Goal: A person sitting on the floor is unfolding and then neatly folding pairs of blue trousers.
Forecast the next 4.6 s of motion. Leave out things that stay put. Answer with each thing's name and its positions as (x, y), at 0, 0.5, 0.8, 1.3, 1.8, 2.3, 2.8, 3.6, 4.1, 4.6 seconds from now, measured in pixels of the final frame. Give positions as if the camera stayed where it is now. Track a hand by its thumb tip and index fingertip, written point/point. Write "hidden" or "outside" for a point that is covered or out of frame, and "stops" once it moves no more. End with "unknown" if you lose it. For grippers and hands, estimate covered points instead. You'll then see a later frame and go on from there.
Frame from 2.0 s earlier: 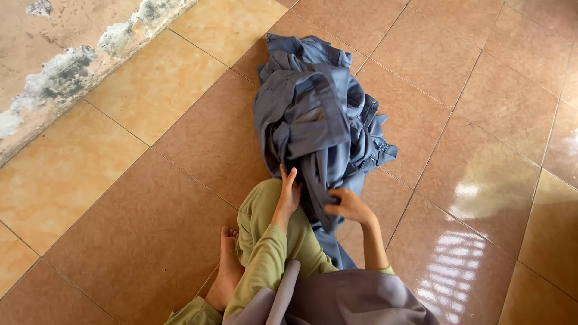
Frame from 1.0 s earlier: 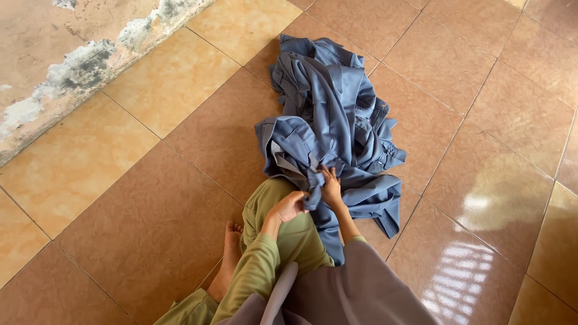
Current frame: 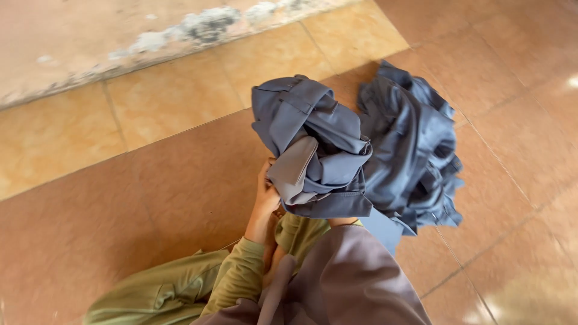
blue trousers: (312, 144) (184, 163) (195, 197) (201, 196) (176, 185) (184, 177) (187, 178) (180, 181) (186, 181) (199, 214)
left hand: (286, 177)/(284, 172) (165, 200)/(154, 199) (152, 222)/(152, 218) (179, 230)/(170, 220) (177, 231)/(169, 220) (188, 233)/(165, 218) (183, 242)/(170, 216) (116, 236)/(85, 255) (152, 243)/(144, 235) (85, 294)/(88, 307)
right hand: (315, 179)/(311, 170) (217, 175)/(213, 172) (226, 213)/(228, 192) (259, 188)/(263, 178) (199, 179)/(185, 162) (224, 190)/(224, 160) (188, 200)/(201, 176) (228, 160)/(237, 153) (224, 182)/(240, 176) (279, 183)/(268, 172)

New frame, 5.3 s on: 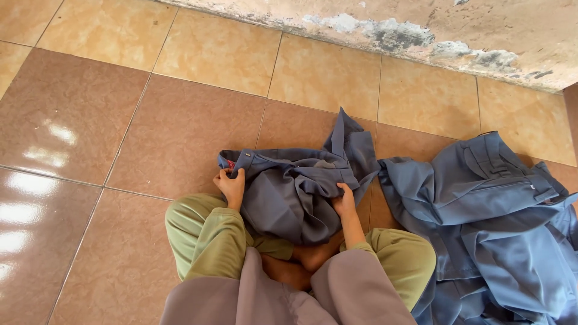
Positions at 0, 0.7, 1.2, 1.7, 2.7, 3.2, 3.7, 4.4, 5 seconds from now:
blue trousers: (298, 185) (296, 176) (287, 197) (285, 167) (272, 152) (273, 152) (300, 141) (302, 146) (290, 137)
left hand: (241, 170)/(232, 171) (249, 124)/(245, 111) (279, 122)/(280, 121) (238, 91)/(240, 97) (192, 81)/(193, 81) (159, 78)/(159, 81) (171, 127)/(169, 131) (281, 179)/(281, 169) (290, 131)/(292, 132)
right hand: (337, 178)/(338, 180) (322, 126)/(325, 116) (275, 161)/(274, 126) (307, 203)/(300, 194) (263, 211)/(277, 215) (354, 176)/(357, 178) (365, 185)/(370, 187) (350, 180)/(354, 179) (320, 198)/(324, 195)

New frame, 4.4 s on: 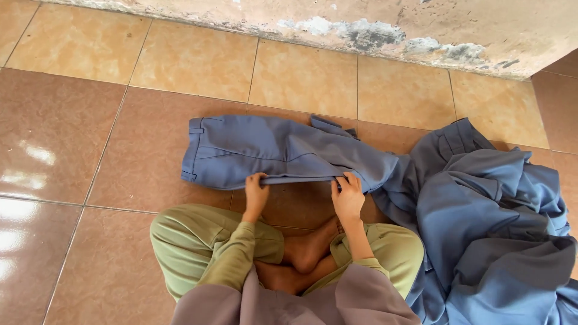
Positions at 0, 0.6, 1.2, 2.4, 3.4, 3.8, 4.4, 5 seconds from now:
blue trousers: (284, 152) (270, 144) (264, 150) (275, 168) (267, 166) (267, 158) (267, 170) (266, 168)
left hand: (268, 187)/(266, 177) (266, 140)/(266, 140) (253, 131)/(254, 139) (190, 132)/(184, 129) (180, 126)/(181, 122) (164, 123)/(167, 118) (175, 126)/(178, 121) (174, 129)/(178, 125)
right hand: (334, 182)/(338, 180) (306, 202)/(310, 199) (293, 209)/(293, 211) (343, 189)/(347, 188) (325, 198)/(326, 190) (385, 155)/(386, 157) (319, 220)/(320, 212) (318, 217)/(312, 202)

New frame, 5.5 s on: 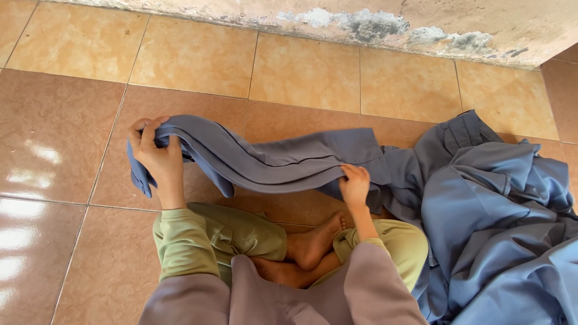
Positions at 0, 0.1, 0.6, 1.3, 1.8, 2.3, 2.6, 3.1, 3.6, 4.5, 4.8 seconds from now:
blue trousers: (266, 164) (263, 164) (261, 163) (263, 174) (260, 173) (259, 174) (259, 174) (266, 160) (266, 165) (286, 138) (278, 159)
left hand: (168, 127)/(169, 119) (162, 127)/(161, 119) (157, 128)/(153, 118) (167, 131)/(160, 128) (172, 133)/(165, 130) (176, 132)/(166, 130) (176, 133)/(168, 131) (168, 135)/(161, 131) (169, 134)/(158, 133) (166, 169)/(167, 167) (239, 196)/(233, 168)
right hand: (341, 177)/(339, 168) (356, 173)/(356, 169) (364, 196)/(364, 192) (347, 197)/(357, 180) (305, 209)/(302, 197) (315, 202)/(311, 197) (312, 202)/(313, 202) (396, 176)/(396, 173) (380, 187)/(380, 184) (395, 187)/(397, 184) (368, 204)/(369, 201)

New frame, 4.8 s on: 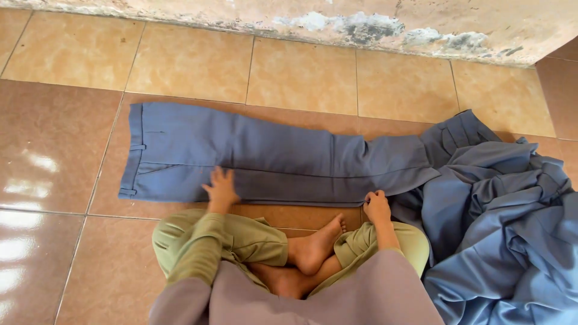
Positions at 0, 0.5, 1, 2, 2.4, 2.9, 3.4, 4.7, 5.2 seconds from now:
blue trousers: (275, 161) (254, 158) (210, 161) (200, 163) stops
left hand: (236, 199)/(230, 171) (222, 183)/(210, 167) (248, 196)/(238, 169) (238, 195)/(214, 173) (245, 201)/(221, 173) (275, 183)/(258, 175) (305, 188)/(306, 184) (245, 194)/(242, 193) (246, 202)/(241, 192)
right hand: (366, 205)/(367, 202) (361, 197)/(377, 185) (355, 191)/(368, 188) (310, 191)/(319, 178) (340, 200)/(359, 181) (271, 205)/(279, 179) (324, 182)/(327, 162) (348, 195)/(353, 197) (344, 197)/(357, 192)

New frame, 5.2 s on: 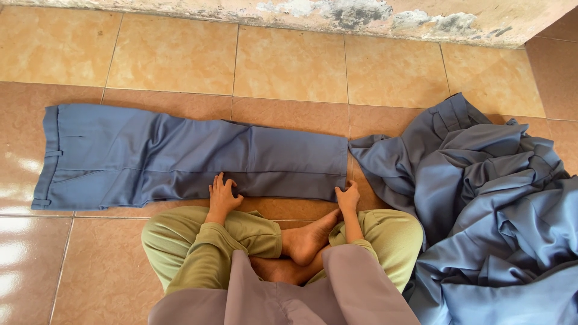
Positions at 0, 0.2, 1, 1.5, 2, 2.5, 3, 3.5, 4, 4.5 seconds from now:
blue trousers: (193, 161) (194, 161) (231, 160) (218, 158) (196, 158) (181, 157) (191, 159) (288, 160) (292, 159) (270, 157)
left hand: (238, 197)/(233, 188) (239, 197)/(234, 187) (251, 196)/(243, 180) (252, 178)/(250, 173) (264, 169)/(259, 161) (187, 175)/(174, 167) (216, 181)/(197, 168) (235, 182)/(225, 165) (236, 182)/(220, 166) (237, 177)/(226, 165)
right hand: (337, 188)/(350, 182) (336, 186)/(342, 181) (399, 177)/(398, 181) (331, 173)/(331, 165) (273, 194)/(273, 182) (291, 183)/(299, 176) (298, 179)/(301, 174) (400, 177)/(402, 180) (391, 178)/(401, 182) (322, 164)/(322, 157)

